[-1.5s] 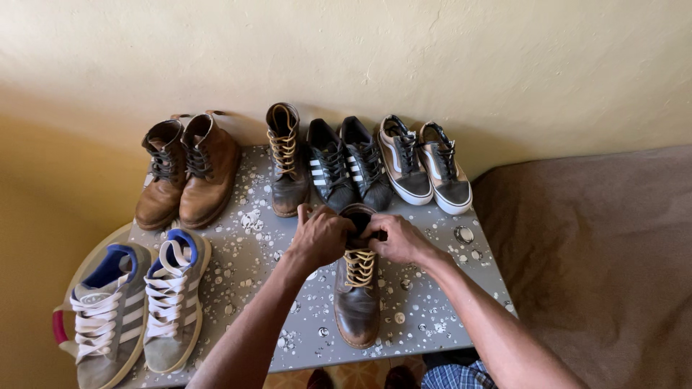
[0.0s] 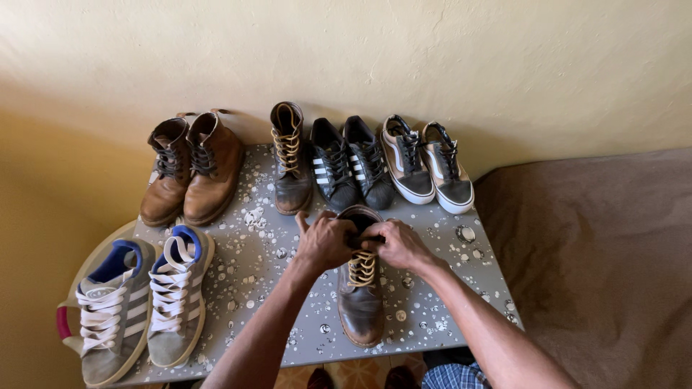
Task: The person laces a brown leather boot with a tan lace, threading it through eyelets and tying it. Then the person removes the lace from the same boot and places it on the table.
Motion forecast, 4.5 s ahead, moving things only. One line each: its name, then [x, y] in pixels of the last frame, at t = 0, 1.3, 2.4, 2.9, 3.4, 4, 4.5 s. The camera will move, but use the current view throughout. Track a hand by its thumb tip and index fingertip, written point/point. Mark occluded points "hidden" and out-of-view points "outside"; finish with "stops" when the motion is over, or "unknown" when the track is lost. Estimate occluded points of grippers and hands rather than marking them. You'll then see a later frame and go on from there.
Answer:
dark brown boot with tan laces: [360, 283] [364, 267] [368, 264] [358, 265] [288, 283] [263, 261] [252, 219]
left hand: [353, 245]/[353, 234] [360, 309]/[337, 272] [384, 335]/[336, 277] [370, 337]/[327, 279] [330, 342]/[268, 308] [289, 323]/[237, 288] [279, 279]/[231, 249]
right hand: [368, 242]/[366, 238] [363, 227]/[363, 217] [378, 291]/[396, 260] [367, 293]/[386, 259] [317, 322]/[319, 276] [333, 327]/[322, 295] [346, 312]/[342, 288]

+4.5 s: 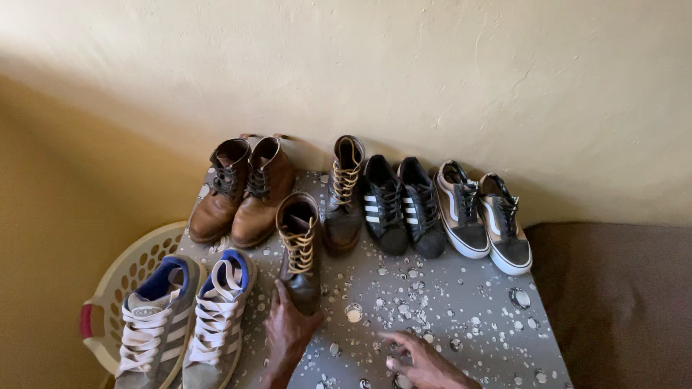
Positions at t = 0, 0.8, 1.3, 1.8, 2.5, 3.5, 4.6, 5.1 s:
dark brown boot with tan laces: [299, 253] [311, 190] stops
light brown leather boot: [263, 193] [263, 193] [261, 182] [269, 182] [394, 290] [421, 324] [417, 326] [417, 330]
black boot lace: [256, 184] [256, 184] hidden hidden hidden [423, 309] [416, 308] [408, 305]
left hand: [319, 319]/[273, 281] [307, 214]/[290, 203] [273, 167]/[265, 144] [265, 152]/[257, 143] [405, 241]/[391, 241] [423, 291]/[419, 279] [401, 305]/[397, 297] [375, 298]/[375, 281]
right hand: [387, 365]/[382, 336] [396, 344]/[390, 324] [395, 342]/[391, 321] [400, 334]/[394, 317] [401, 318]/[420, 263] [427, 299]/[433, 274] [423, 303]/[426, 284] [421, 297]/[430, 288]

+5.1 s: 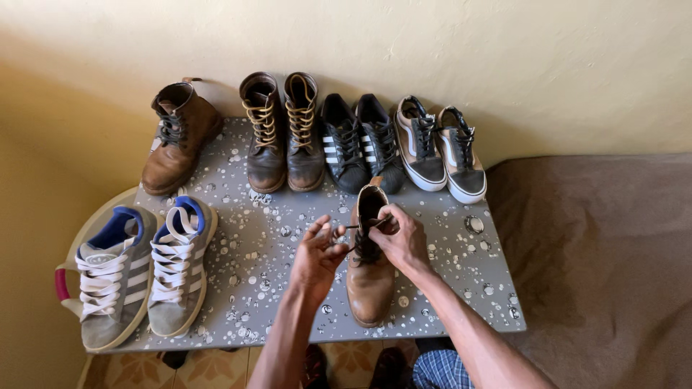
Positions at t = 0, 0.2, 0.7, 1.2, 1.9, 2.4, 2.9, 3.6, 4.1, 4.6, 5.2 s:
light brown leather boot: [371, 259] [371, 258] [374, 254] [381, 252] [382, 253] [382, 253] [382, 253] [383, 252] [381, 255] [372, 257] [361, 259]
black boot lace: [362, 238] [356, 240] [369, 242] [382, 240] [383, 242] [387, 242] [382, 248] [382, 249] [376, 244] [364, 245] [360, 243]
left hand: [326, 230]/[328, 216] [303, 240]/[308, 217] [356, 243]/[352, 219] [385, 225]/[388, 205] [378, 226]/[388, 201] [380, 224]/[389, 202] [372, 231]/[388, 200] [370, 227]/[364, 236] [371, 242]/[362, 238] [350, 243]/[351, 232] [346, 251]/[353, 261]
right hand: [373, 228]/[381, 219] [374, 228]/[382, 219] [384, 233]/[388, 199] [396, 229]/[406, 207] [408, 235]/[405, 243] [438, 233]/[422, 236] [447, 290]/[438, 283] [366, 224]/[376, 211] [370, 225]/[372, 212] [369, 223]/[373, 213] [368, 224]/[370, 217]

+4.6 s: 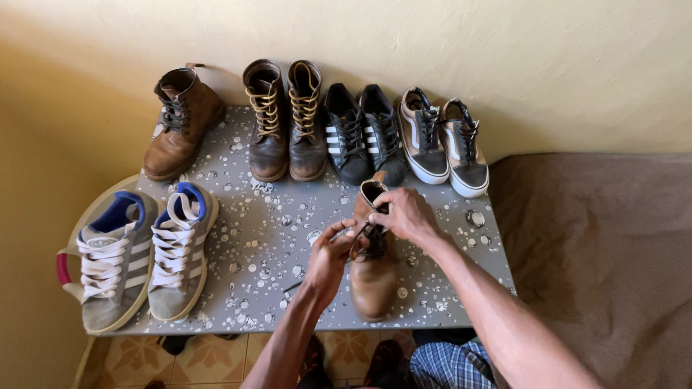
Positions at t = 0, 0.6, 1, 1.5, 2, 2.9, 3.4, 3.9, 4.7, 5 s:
black boot lace: [367, 240] [363, 238] [359, 241] [362, 245] [358, 253] [357, 254] [361, 251] stops
left hand: [352, 238]/[354, 227] [348, 245]/[355, 256] [340, 249]/[337, 264] [346, 253]/[350, 276] [335, 279]/[337, 296] [303, 247]/[309, 270] [342, 244]/[333, 219] [375, 233]/[375, 214] [382, 235]/[374, 221] [381, 229]/[372, 220]
right hand: [372, 218]/[375, 209] [370, 219]/[373, 213] [372, 218]/[376, 212] [373, 219]/[375, 210] [368, 223]/[368, 214] [359, 230]/[367, 220] [379, 239]/[380, 240] [367, 278]/[366, 276] [400, 276]/[390, 261] [411, 285]/[401, 275]

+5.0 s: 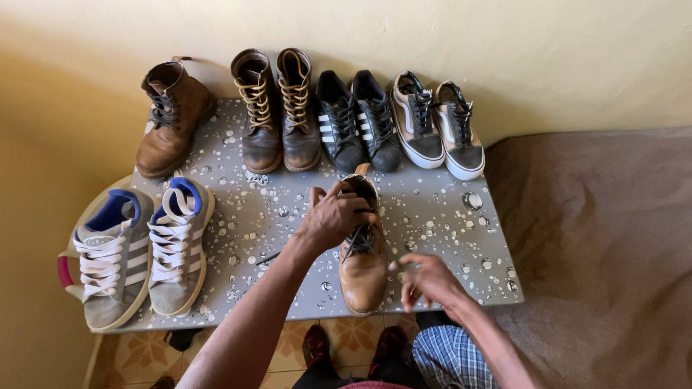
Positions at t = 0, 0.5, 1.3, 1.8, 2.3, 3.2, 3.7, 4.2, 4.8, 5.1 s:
black boot lace: [360, 240] [363, 241] [366, 251] [358, 241] [348, 242] [353, 239] [352, 236] [346, 235] [333, 237] [334, 235]
left hand: [375, 219]/[367, 210] [366, 217]/[367, 211] [366, 220]/[364, 215] [340, 228]/[335, 227] [344, 238]/[345, 236] [334, 239]/[341, 249] [328, 232]/[332, 254] [303, 229]/[314, 252] [281, 256]/[278, 272] [286, 252]/[298, 262]
right hand: [408, 273]/[398, 264] [373, 234]/[381, 237] [418, 308]/[417, 312] [400, 236]/[406, 221] [354, 219]/[359, 206] [377, 219]/[381, 208] [378, 211]/[383, 194] [373, 207]/[375, 196] [372, 206]/[375, 194] [367, 208]/[371, 192]

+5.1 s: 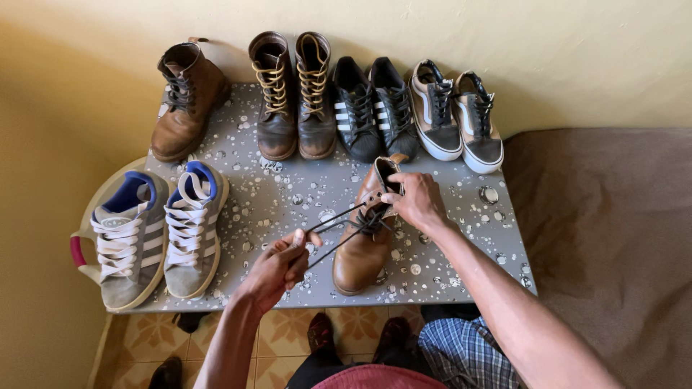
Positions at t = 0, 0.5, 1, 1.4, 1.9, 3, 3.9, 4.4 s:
black boot lace: [351, 224] [347, 227] [343, 233] [340, 232] [344, 232] [373, 233] [372, 233] [379, 232]
left hand: [303, 239]/[315, 250] [280, 239]/[292, 251] [288, 248]/[281, 261] [259, 237]/[258, 249] [319, 225]/[307, 200] [380, 224]/[382, 193] [374, 214]/[391, 199] [370, 223]/[392, 195]
right hand: [382, 199]/[387, 183] [382, 200]/[385, 182] [379, 202]/[381, 183] [373, 202]/[375, 181] [368, 204]/[375, 191] [383, 220]/[387, 217] [396, 220]/[391, 216] [442, 248]/[443, 241]

